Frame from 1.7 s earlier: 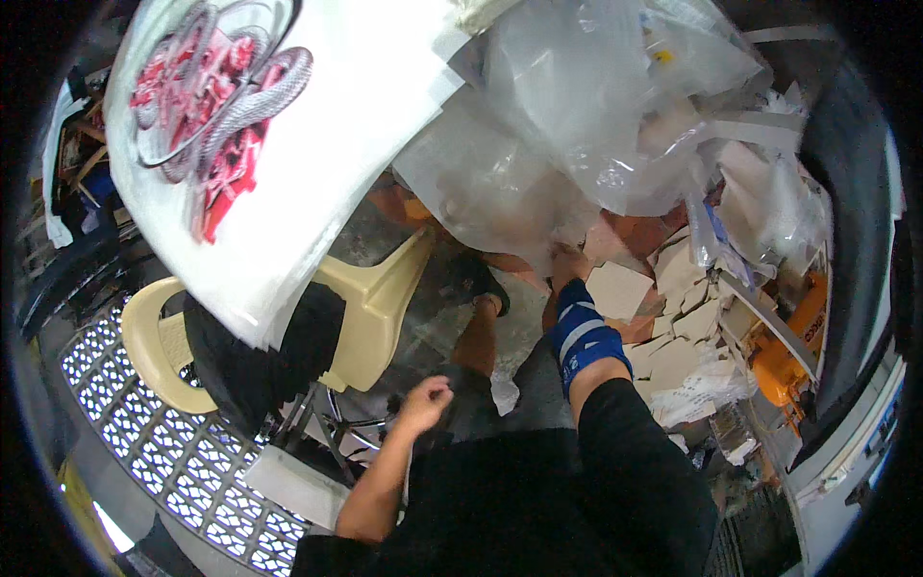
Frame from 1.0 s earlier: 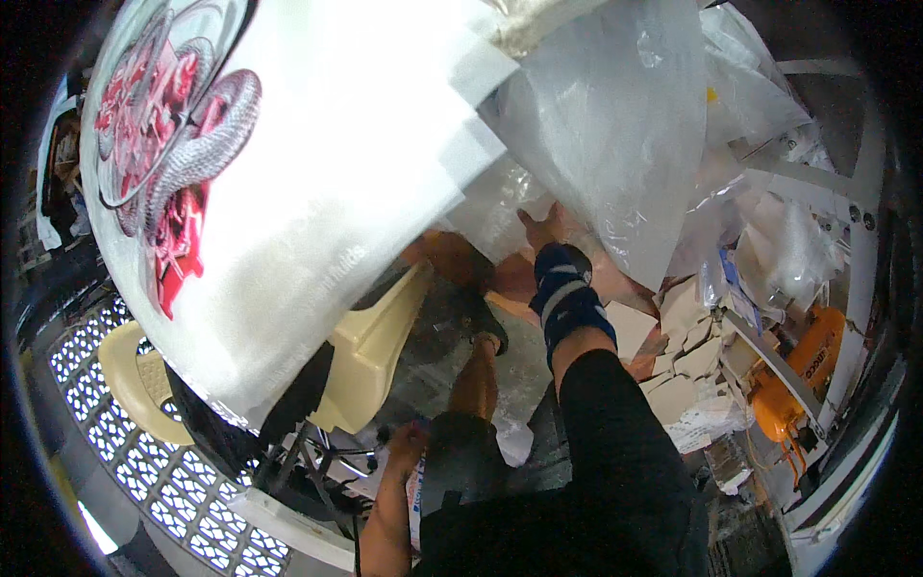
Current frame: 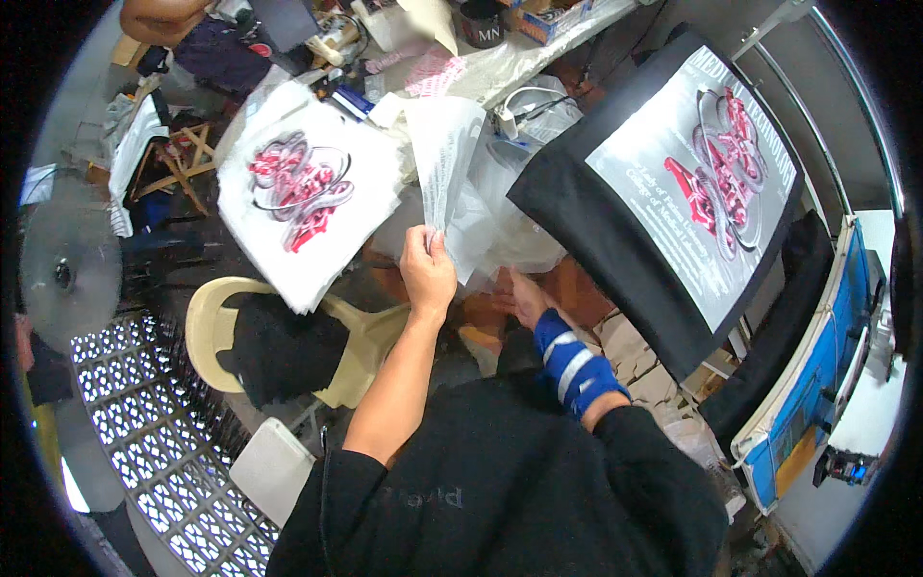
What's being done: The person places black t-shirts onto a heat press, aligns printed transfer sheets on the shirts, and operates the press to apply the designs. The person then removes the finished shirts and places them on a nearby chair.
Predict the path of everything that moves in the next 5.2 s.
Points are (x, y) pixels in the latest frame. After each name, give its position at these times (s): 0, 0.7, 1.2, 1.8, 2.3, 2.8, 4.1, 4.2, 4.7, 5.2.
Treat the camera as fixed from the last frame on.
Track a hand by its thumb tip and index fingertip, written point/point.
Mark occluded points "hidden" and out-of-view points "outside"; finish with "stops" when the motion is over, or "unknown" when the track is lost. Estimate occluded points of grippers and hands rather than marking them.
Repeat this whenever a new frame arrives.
translucent film sheet with faint lettering: (444, 166) (295, 303) (341, 282) (417, 299) (449, 305) (481, 304) (474, 198) (474, 198) (474, 198) (476, 182)
left hand: (438, 233)/(431, 231) (197, 335)/(202, 329) (260, 333)/(264, 324) (173, 345)/(173, 327) unknown
right hand: (512, 260)/(499, 272) (393, 230)/(390, 227) (455, 297)/(445, 288) (515, 349)/(508, 338) (547, 338)/(541, 326) (548, 345)/(546, 336) (480, 325)/(483, 321) (506, 336)/(509, 333) (507, 356)/(511, 354) (490, 187)/(502, 166)

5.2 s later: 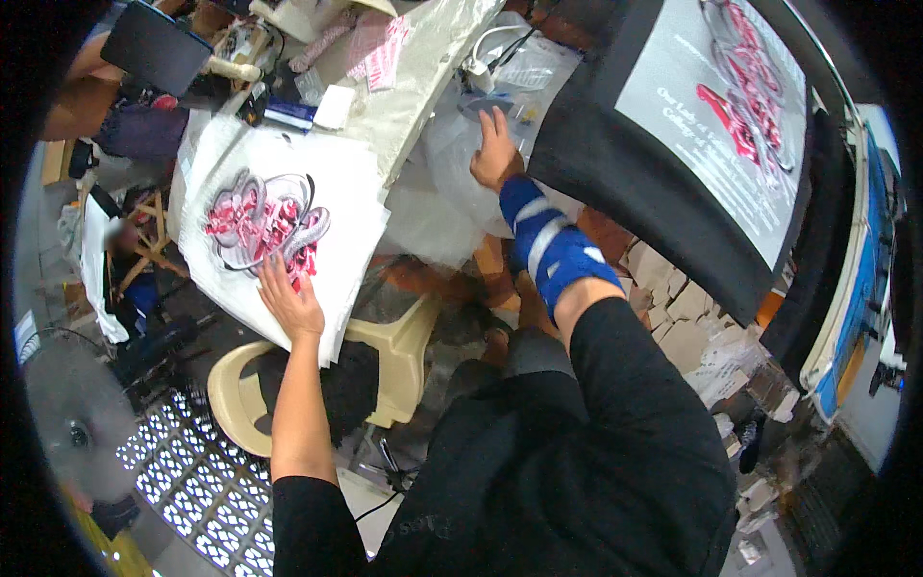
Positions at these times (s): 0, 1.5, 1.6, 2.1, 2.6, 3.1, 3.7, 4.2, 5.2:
translucent film sheet with faint lettering: (469, 156) (431, 262) (429, 266) (471, 264) (444, 238) (426, 216) stops
black t-shirt with snake design transfer: (692, 130) (692, 130) (692, 130) (692, 130) (692, 130) (692, 130) (692, 130) (745, 111) outside
left hand: (303, 272)/(276, 251) (414, 319)/(428, 313) (414, 327)/(428, 322) (403, 296)/(399, 297) (394, 268)/(387, 271) (391, 234)/(374, 241) (496, 356)/(495, 350) (522, 98)/(517, 107) outside
right hand: (480, 152)/(486, 125) (536, 307)/(530, 309) (533, 300)/(522, 308) (546, 266)/(514, 271) (537, 258)/(536, 257) (597, 299)/(589, 306) (620, 318)/(608, 319) (767, 289)/(763, 290) unknown

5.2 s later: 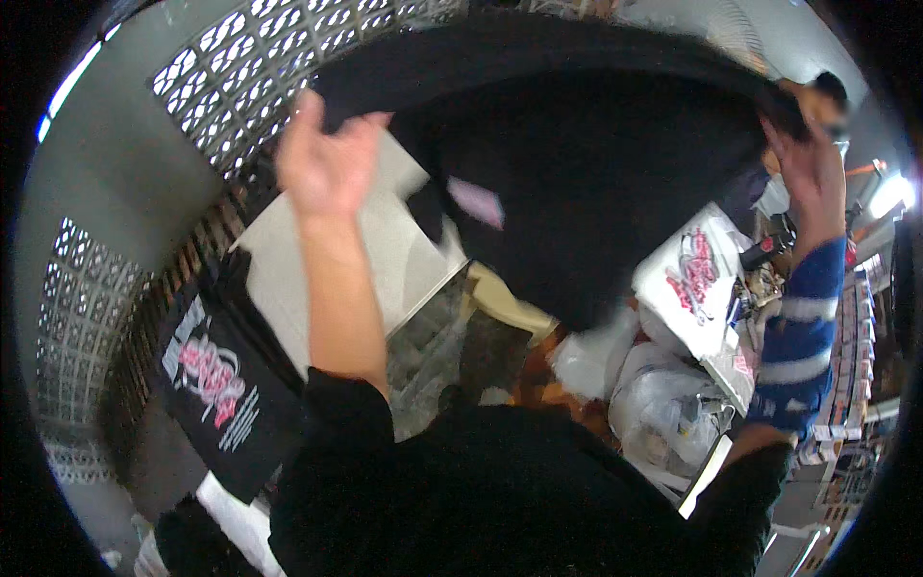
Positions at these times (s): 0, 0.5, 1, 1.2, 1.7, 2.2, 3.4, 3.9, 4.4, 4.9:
black t-shirt with snake design transfer: (555, 159) (310, 205) (336, 230) (358, 230) (460, 195) (460, 195) hidden hidden hidden hidden
plain black t-shirt: (538, 237) (538, 237) (538, 237) (538, 237) (538, 237) (545, 227) (565, 484) (486, 524) (572, 505) (646, 468)
cardboard shirt insert: hidden hidden hidden hidden hidden hidden (605, 518) outside outside hidden
left hand: (301, 98)/(329, 67) (253, 300)/(261, 290) (391, 278)/(369, 259) (389, 298)/(364, 278) (508, 249)/(501, 244) (522, 178)/(512, 188) (611, 475)/(615, 485) (521, 542)/(529, 545) (604, 500)/(621, 502) (703, 411)/(707, 421)
right hand: (800, 107)/(785, 95) (488, 174)/(488, 177) (589, 438)/(594, 444) (560, 486)/(557, 492) (594, 486)/(587, 487) (489, 498)/(491, 498) (564, 510)/(562, 512) (437, 542)/(435, 532) (516, 520)/(522, 525) (586, 536)/(593, 539)

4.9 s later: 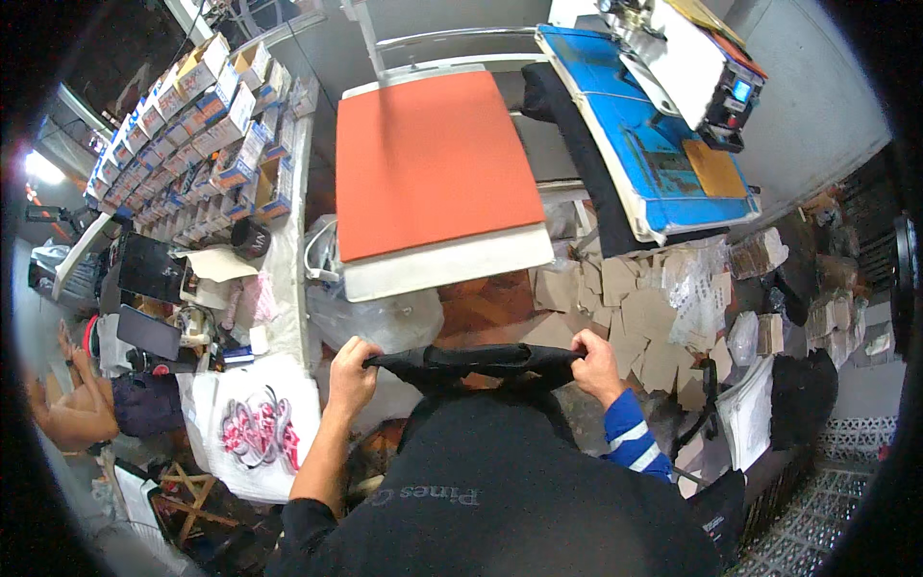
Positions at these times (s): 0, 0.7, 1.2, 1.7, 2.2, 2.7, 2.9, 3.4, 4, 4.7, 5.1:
plain black t-shirt: (473, 366) (440, 286) (428, 277) (428, 286) (406, 264) (408, 234) (410, 191) (435, 203) (434, 178) stops
left hand: (371, 366)/(376, 355) (297, 293)/(299, 281) (283, 310)/(276, 298) (296, 321)/(295, 314) (257, 276)/(254, 275) (237, 246)/(246, 251) (230, 193)/(231, 203) (316, 128)/(315, 136) (393, 101)/(388, 89) (350, 267)/(333, 243) (329, 267)/(334, 269)
right hand: (578, 357)/(576, 346) (598, 239)/(595, 231) (564, 208)/(565, 207) (579, 215)/(571, 209) (609, 192)/(606, 188) (612, 173)/(615, 177) (622, 103)/(628, 113) (522, 87)/(518, 97) (428, 93)/(438, 80) (539, 228)/(546, 208) (558, 214)/(556, 219)

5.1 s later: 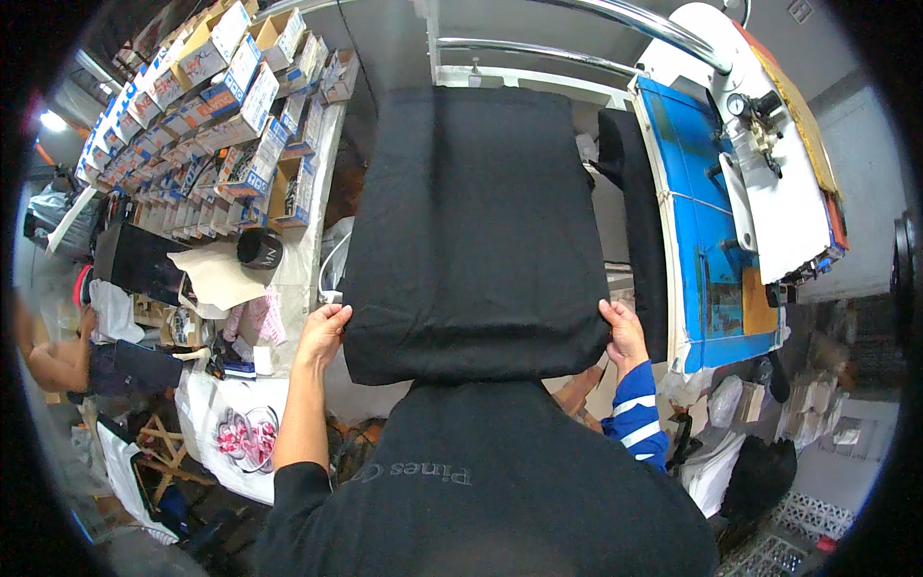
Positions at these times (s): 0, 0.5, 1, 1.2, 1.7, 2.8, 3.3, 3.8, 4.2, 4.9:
plain black t-shirt: (476, 238) (478, 239) (470, 243) (471, 253) (483, 249) (467, 225) (470, 219) (478, 217) stops
left hand: (347, 307)/(352, 306) (352, 321)/(355, 314) (350, 315)/(360, 309) (354, 316)/(363, 316) (341, 313)/(351, 317) (356, 174)/(343, 170) (349, 126)/(356, 137) (360, 118)/(357, 128) (368, 124)/(365, 133) (450, 116)/(440, 97)
right hand: (599, 302)/(595, 304) (605, 309)/(602, 313) (608, 309)/(598, 315) (614, 314)/(601, 312) (613, 310)/(598, 310) (585, 155)/(596, 152) (583, 139)/(578, 143) (599, 134)/(594, 143) (597, 142)/(591, 149) (518, 117)/(537, 102)

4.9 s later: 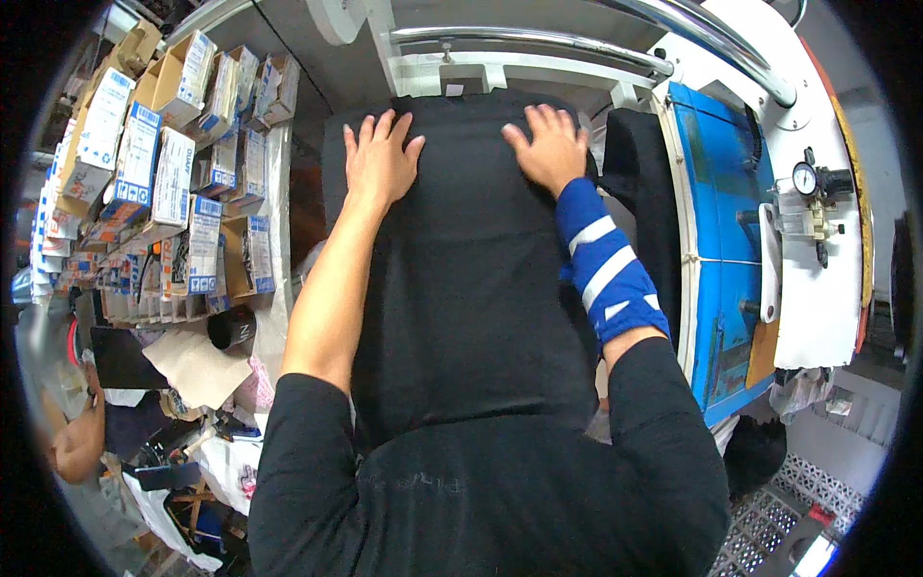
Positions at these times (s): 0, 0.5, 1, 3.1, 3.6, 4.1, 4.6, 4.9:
plain black t-shirt: (469, 260) (467, 273) (471, 289) (472, 275) stops
small pink logo transfer: hidden hidden hidden (268, 364) (263, 357) (346, 393) (529, 279) (534, 213)
left hand: (419, 141)/(404, 113) (389, 363)/(362, 324) (340, 380)/(347, 369) (277, 374)/(263, 377) (262, 372)/(260, 367) (336, 400)/(334, 387) (509, 195)/(510, 180) (516, 118)/(521, 112)
right hand: (509, 134)/(532, 109) (564, 334)/(602, 301) (605, 359)/(598, 357) (562, 420)/(559, 414) (540, 403)/(537, 401) (516, 397)/(514, 390) (560, 276)/(557, 270) (561, 206)/(562, 202)

